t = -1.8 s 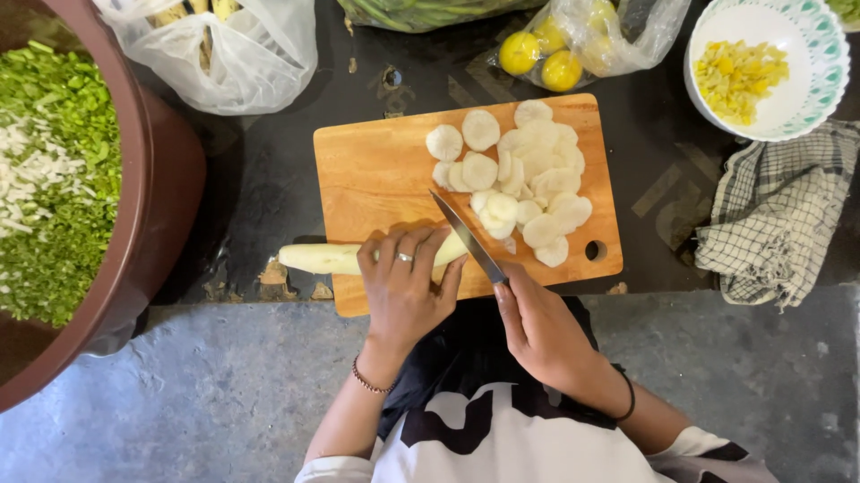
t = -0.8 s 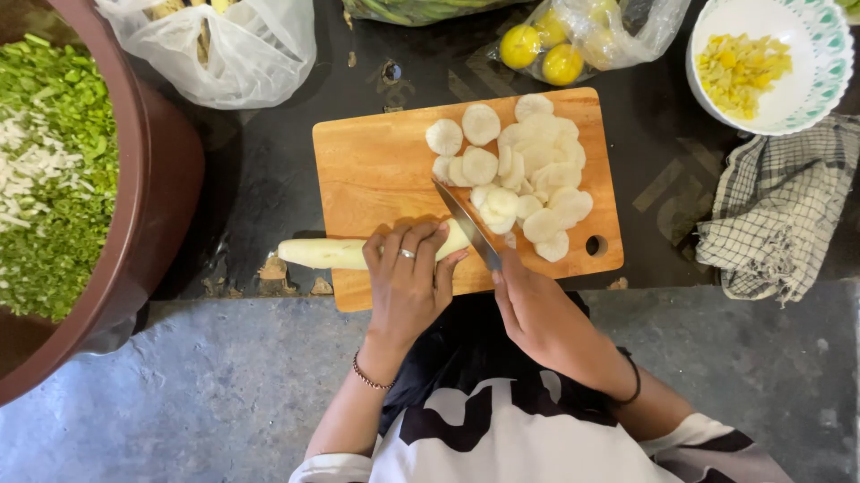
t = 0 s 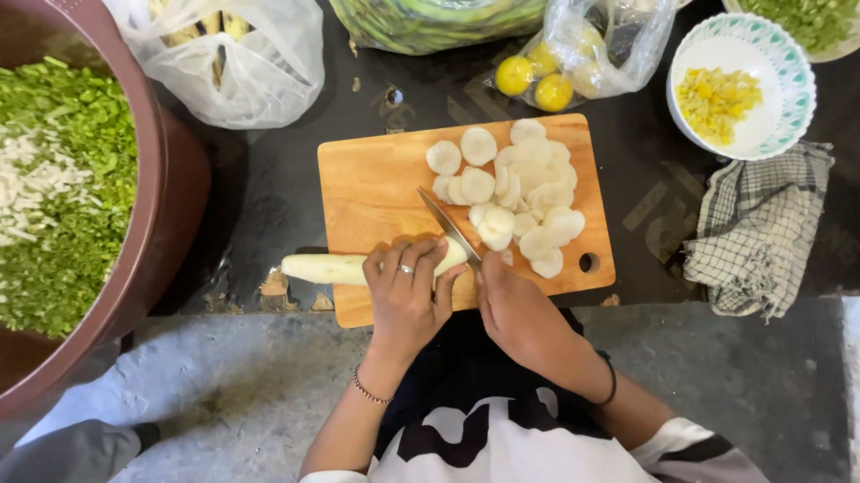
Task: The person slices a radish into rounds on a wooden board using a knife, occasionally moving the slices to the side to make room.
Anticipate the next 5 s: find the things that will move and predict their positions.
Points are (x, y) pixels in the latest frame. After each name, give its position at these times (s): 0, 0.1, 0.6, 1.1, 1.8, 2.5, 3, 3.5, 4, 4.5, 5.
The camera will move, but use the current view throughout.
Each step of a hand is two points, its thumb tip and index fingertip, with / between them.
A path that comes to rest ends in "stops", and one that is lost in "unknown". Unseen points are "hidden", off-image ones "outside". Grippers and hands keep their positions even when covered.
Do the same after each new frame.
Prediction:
kitchen knife with brown handle: (474, 259) (478, 262) (474, 259) (474, 258) (508, 282) (525, 290) (515, 285) (503, 289) (492, 277) (498, 285) (484, 273)
right hand: (478, 285)/(491, 272) (486, 294)/(494, 263) (478, 289)/(488, 276) (478, 291)/(483, 260) (515, 312)/(527, 299) (532, 313)/(548, 310) (518, 304)/(535, 307) (508, 314)/(521, 308) (495, 304)/(508, 293) (502, 313)/(517, 306) (488, 302)/(498, 271)

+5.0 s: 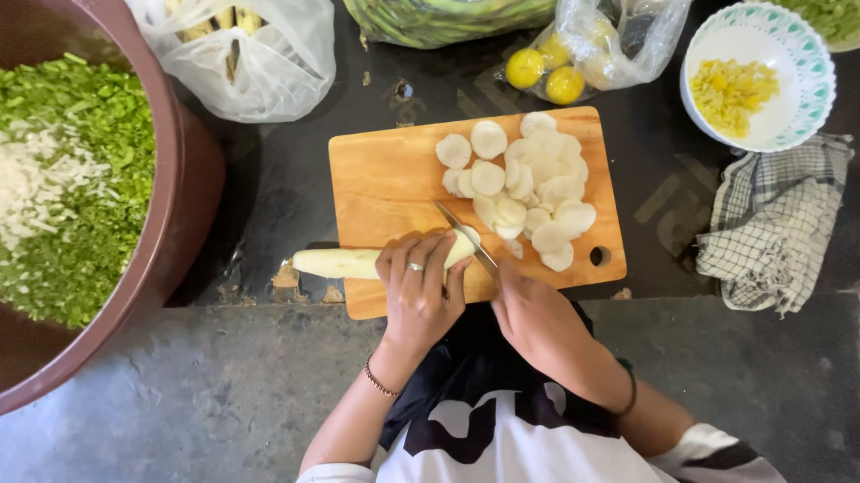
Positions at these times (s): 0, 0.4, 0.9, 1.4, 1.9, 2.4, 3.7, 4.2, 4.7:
kitchen knife with brown handle: (493, 268) (499, 279) (501, 285) (494, 277) (507, 285) (505, 285) (495, 279) (502, 290) (489, 271)
right hand: (497, 297)/(506, 266) (505, 305)/(513, 291) (510, 316)/(518, 297) (498, 303)/(510, 294) (510, 316)/(525, 304) (508, 314)/(525, 308) (498, 309)/(512, 292) (510, 321)/(522, 305) (494, 296)/(505, 280)

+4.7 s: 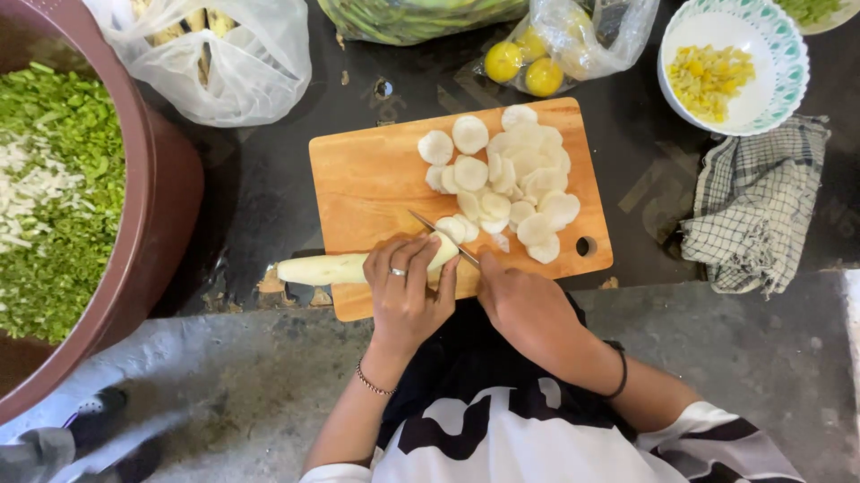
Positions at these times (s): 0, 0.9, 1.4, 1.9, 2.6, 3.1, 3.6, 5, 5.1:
kitchen knife with brown handle: (477, 263) (488, 277) (484, 276) (470, 263) (465, 257) (479, 274) (480, 278) (505, 259) (508, 258)
right hand: (484, 288)/(493, 271) (495, 299)/(509, 297) (490, 302)/(507, 299) (477, 291)/(490, 276) (472, 285)/(479, 262) (482, 302)/(492, 285) (486, 306)/(498, 296) (510, 257)/(495, 265) (511, 257)/(493, 250)

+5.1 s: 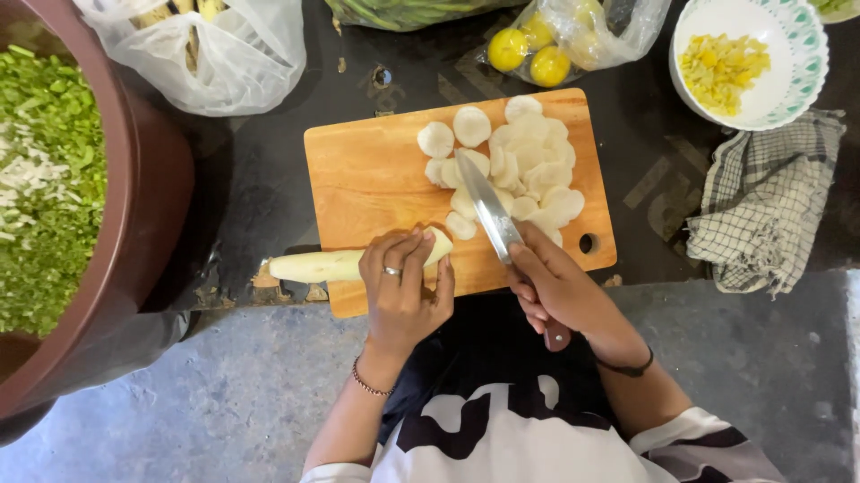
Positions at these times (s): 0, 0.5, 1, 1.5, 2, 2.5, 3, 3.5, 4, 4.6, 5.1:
kitchen knife with brown handle: (509, 251) (492, 257) (477, 271) (479, 272) (480, 272) (471, 258) (478, 272) (457, 249) (464, 261) (490, 251) (483, 269)
right hand: (513, 250)/(494, 242) (497, 273)/(503, 277) (483, 292)/(489, 285) (485, 294)/(491, 283) (486, 295)/(499, 291) (476, 282)/(492, 277) (487, 302)/(498, 290) (462, 274)/(471, 259) (469, 288)/(475, 261) (499, 271)/(498, 235) (488, 290)/(500, 287)

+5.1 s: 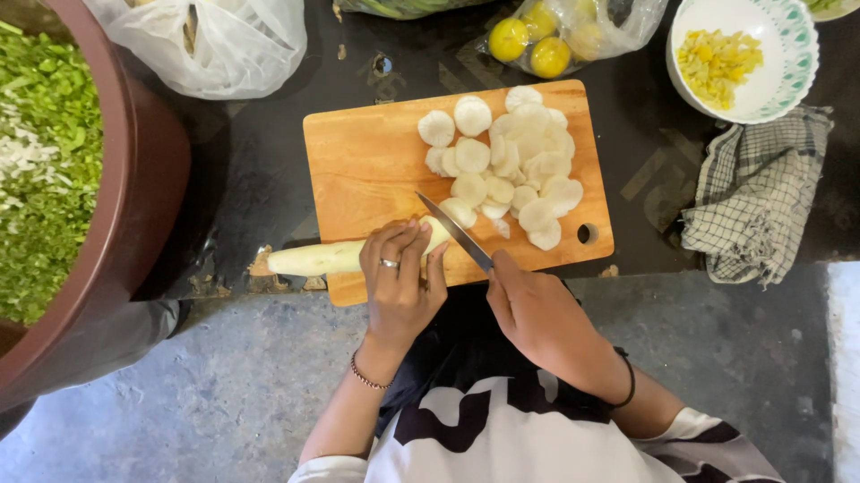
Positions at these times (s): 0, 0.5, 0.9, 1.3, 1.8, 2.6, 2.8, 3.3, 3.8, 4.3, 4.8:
kitchen knife with brown handle: (485, 262) (478, 261) (459, 243) (478, 267) (457, 245) (454, 241) (472, 263) (485, 246) (498, 252) (511, 268) (505, 224)
left hand: (437, 245)/(426, 226) (436, 246)/(427, 226) (436, 246)/(427, 228) (434, 243)/(427, 227) (433, 245)/(428, 229) (436, 246)/(429, 228) (436, 244)/(429, 228) (438, 246)/(428, 230) (438, 254)/(455, 210) (442, 253)/(423, 224) (442, 256)/(424, 226)
right hand: (490, 283)/(502, 280) (483, 284)/(498, 278) (461, 267)/(470, 233) (481, 293)/(494, 286) (459, 271)/(470, 258) (455, 268)/(465, 253) (476, 293)/(490, 281) (491, 276)/(496, 234) (504, 275)/(516, 266) (522, 296)/(534, 292) (510, 239)/(523, 242)

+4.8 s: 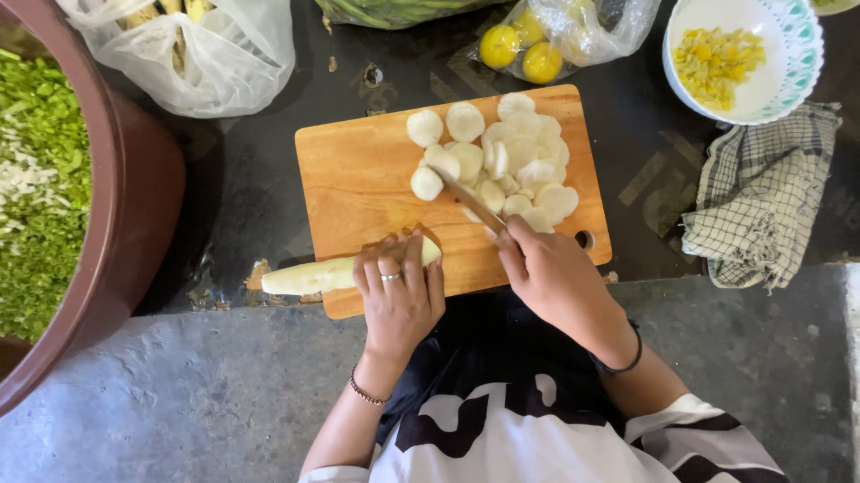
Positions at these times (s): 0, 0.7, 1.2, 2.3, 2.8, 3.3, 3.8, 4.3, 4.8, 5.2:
kitchen knife with brown handle: (496, 225) (503, 254) (537, 260) (546, 243) (507, 237) (494, 257) (489, 260) (472, 241) (482, 248) (481, 250)
long peeled white radish: (351, 272) (353, 271) (353, 268) (435, 287) (407, 262) (385, 266) stops
left hand: (434, 258)/(415, 230) (434, 257)/(415, 231) (434, 255)/(416, 228) (395, 342)/(343, 309) (420, 271)/(437, 222) (437, 258)/(426, 213) (448, 240)/(440, 219) (446, 243)/(440, 222) (443, 238)/(437, 217) (443, 237)/(435, 216)
right hand: (500, 240)/(514, 243) (512, 275)/(522, 271) (548, 278)/(549, 271) (502, 248)/(518, 245) (462, 261)/(469, 230) (493, 282)/(497, 244) (493, 289)/(487, 257) (479, 281)/(471, 234) (488, 275)/(480, 241) (487, 280)/(479, 244)

